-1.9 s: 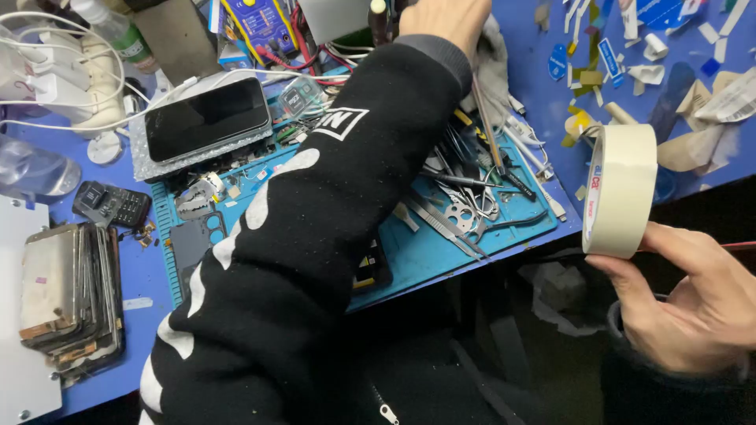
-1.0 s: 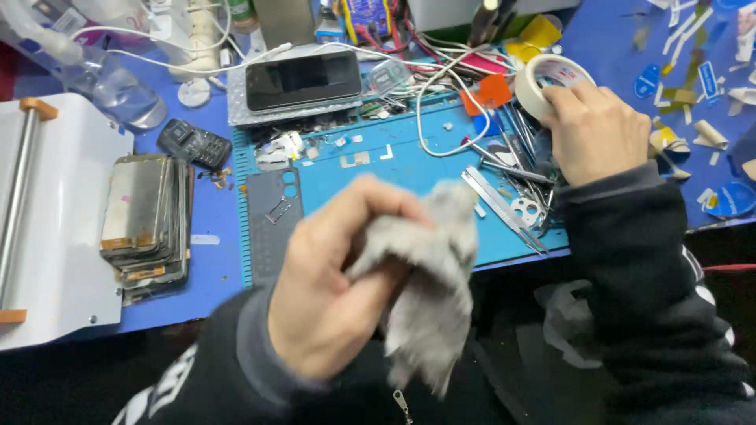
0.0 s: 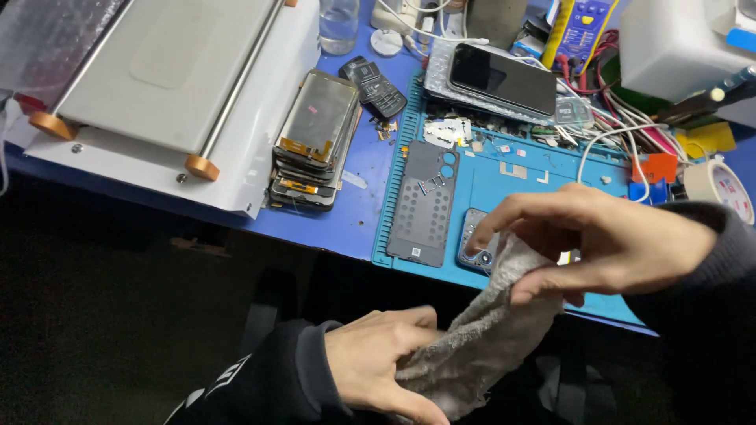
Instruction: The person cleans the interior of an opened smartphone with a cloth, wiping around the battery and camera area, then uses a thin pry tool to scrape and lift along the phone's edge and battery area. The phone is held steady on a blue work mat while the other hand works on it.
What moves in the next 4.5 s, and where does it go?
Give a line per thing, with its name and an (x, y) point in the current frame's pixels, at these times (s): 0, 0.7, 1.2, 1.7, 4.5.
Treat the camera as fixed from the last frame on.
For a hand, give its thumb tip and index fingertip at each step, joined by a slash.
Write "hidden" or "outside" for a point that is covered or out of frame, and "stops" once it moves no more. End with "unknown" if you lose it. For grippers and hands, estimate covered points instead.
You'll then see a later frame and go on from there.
grey cleaning cloth: (487, 336) (376, 358) (368, 351) (421, 312) (388, 312)
clear plastic spray bottle: (338, 24) (338, 24) (348, 39) (641, 225) hidden
left hand: (441, 422)/(447, 352) (370, 380)/(394, 356) (368, 340)/(361, 327) (363, 310)/(397, 282) (321, 334)/(374, 273)

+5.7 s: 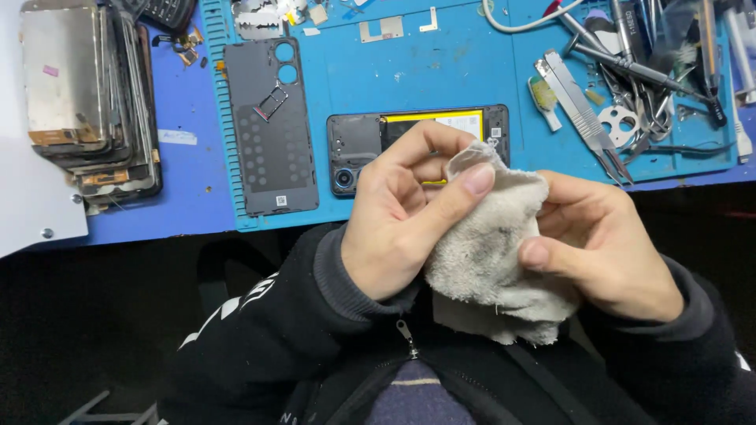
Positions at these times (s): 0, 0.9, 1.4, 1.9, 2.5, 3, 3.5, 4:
grey cleaning cloth: (496, 248) (537, 249) (554, 190) (521, 138) (534, 145) (563, 168) (557, 158) (556, 166)
opened smartphone with exposed battery: (418, 144) (418, 144) (428, 155) (429, 152) (433, 154) stops
left hand: (480, 183)/(483, 161) (510, 260)/(519, 237) (466, 184)/(480, 157) (470, 178)/(471, 170) (470, 182)/(479, 172) (468, 176)/(470, 173) stops
right hand: (535, 242)/(497, 201) (536, 263)/(522, 231) (561, 210)/(531, 178) (527, 187)/(508, 147) (547, 192)/(524, 160) (536, 174)/(547, 163) (531, 160)/(549, 158) (526, 168)/(543, 167)

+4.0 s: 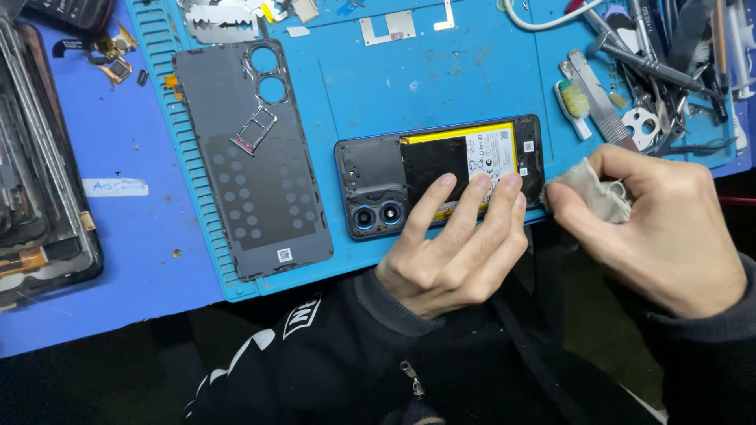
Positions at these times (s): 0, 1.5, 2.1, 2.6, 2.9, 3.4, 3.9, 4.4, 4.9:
grey cleaning cloth: (592, 191) (579, 176) (592, 171) (618, 175) (608, 173) (551, 102) (494, 114) (520, 115) (493, 115)
opened smartphone with exposed battery: (439, 176) (460, 194) (449, 184) (449, 184) (450, 183) (450, 187) stops
left hand: (500, 221)/(502, 209) (529, 249)/(524, 241) (518, 229)/(533, 212) (515, 226)/(514, 217) (514, 228)/(517, 215) (514, 222)/(510, 214) (515, 223)/(506, 217) (517, 222)/(506, 221) (513, 242)/(503, 223)
right hand: (557, 194)/(573, 191) (548, 175)/(582, 162) (564, 174)/(602, 177) (593, 183)/(602, 157) (579, 178)/(589, 162) (564, 112)/(558, 92) (525, 118)/(510, 105) (528, 122)/(516, 107) (514, 129)/(490, 116)

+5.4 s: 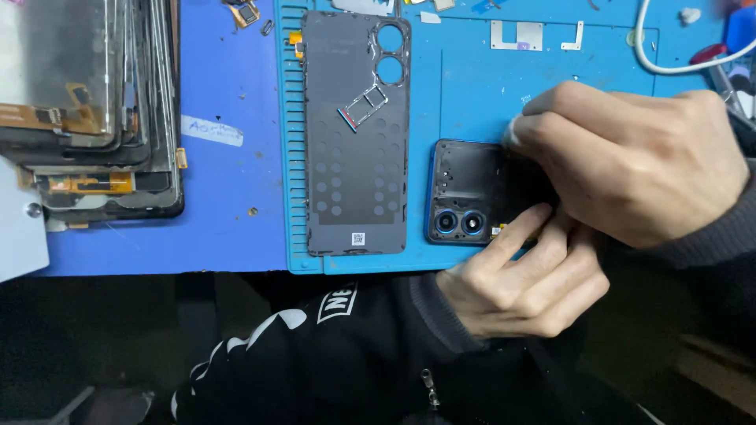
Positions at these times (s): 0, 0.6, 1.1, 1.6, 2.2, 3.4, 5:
grey cleaning cloth: (513, 132) (465, 136) (465, 132) (529, 144) (521, 152) (454, 138) (630, 119)
opened smartphone with exposed battery: (520, 196) (501, 205) (499, 201) (516, 208) (521, 212) (511, 206) (564, 187)
left hand: (584, 275)/(578, 256) (584, 284)/(567, 276) (591, 284)/(571, 274) (592, 284)/(574, 269) (591, 283)/(576, 263) (592, 284)/(572, 279) (603, 261)/(636, 230)
right hand: (560, 152)/(543, 132) (509, 158)/(496, 142) (489, 154)/(483, 136) (529, 161)/(526, 144) (566, 169)/(548, 148) (499, 145)/(470, 134) (647, 158)/(622, 121)

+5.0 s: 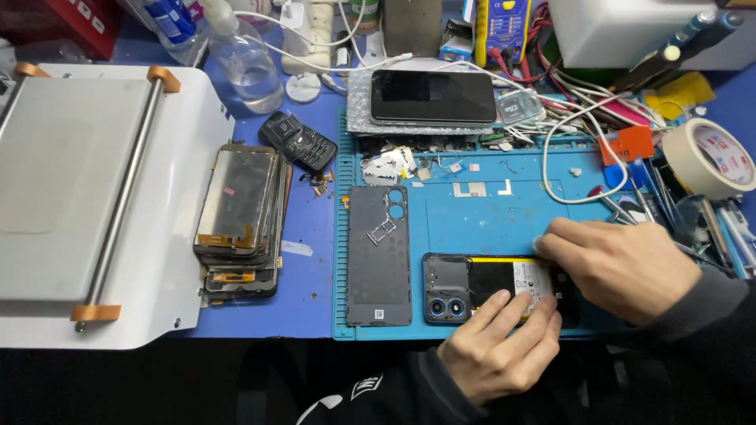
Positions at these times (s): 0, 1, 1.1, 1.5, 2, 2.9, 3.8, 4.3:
grey cleaning cloth: (540, 246) (709, 354) (721, 362) (697, 348) (578, 311) (518, 293) (502, 287) (494, 281)
opened smartphone with exposed battery: (501, 290) (469, 298) (465, 308) (467, 324) (482, 361) (465, 353) (471, 354) (474, 355)
left hand: (543, 339)/(553, 314) (557, 339)/(538, 262) (550, 339)/(536, 260) (540, 342)/(546, 303) outside/(528, 423) (458, 376)/(469, 354) (464, 368)/(479, 346) (466, 369)/(480, 347)

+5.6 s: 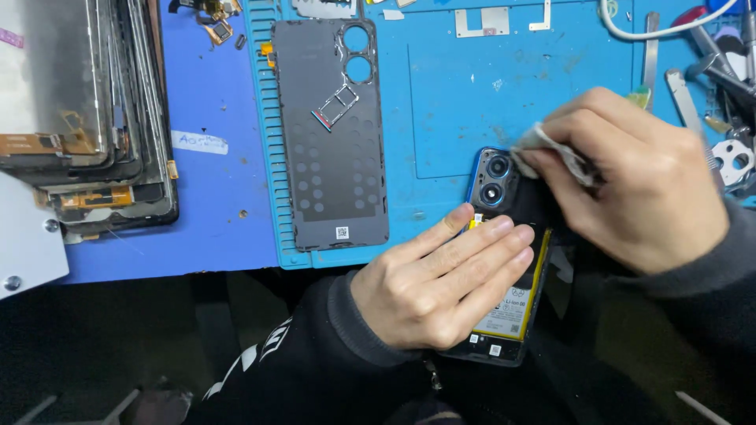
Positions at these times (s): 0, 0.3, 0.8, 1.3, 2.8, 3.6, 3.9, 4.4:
grey cleaning cloth: (549, 151) (543, 183) (534, 199) (555, 198) (522, 221) (534, 178) (534, 171) (516, 209)
left hand: (493, 275)/(520, 248) (490, 277)/(519, 251) (490, 277)/(515, 253) (490, 276)/(512, 255) (484, 270)/(509, 255) (483, 281)/(506, 270) stops
right hand: (535, 152)/(545, 142) (520, 176)/(548, 168) (525, 198)/(542, 186) (575, 218)/(529, 183) (554, 243)/(520, 199) (554, 225)/(529, 184) (553, 224)/(523, 187) (555, 252)/(514, 213)

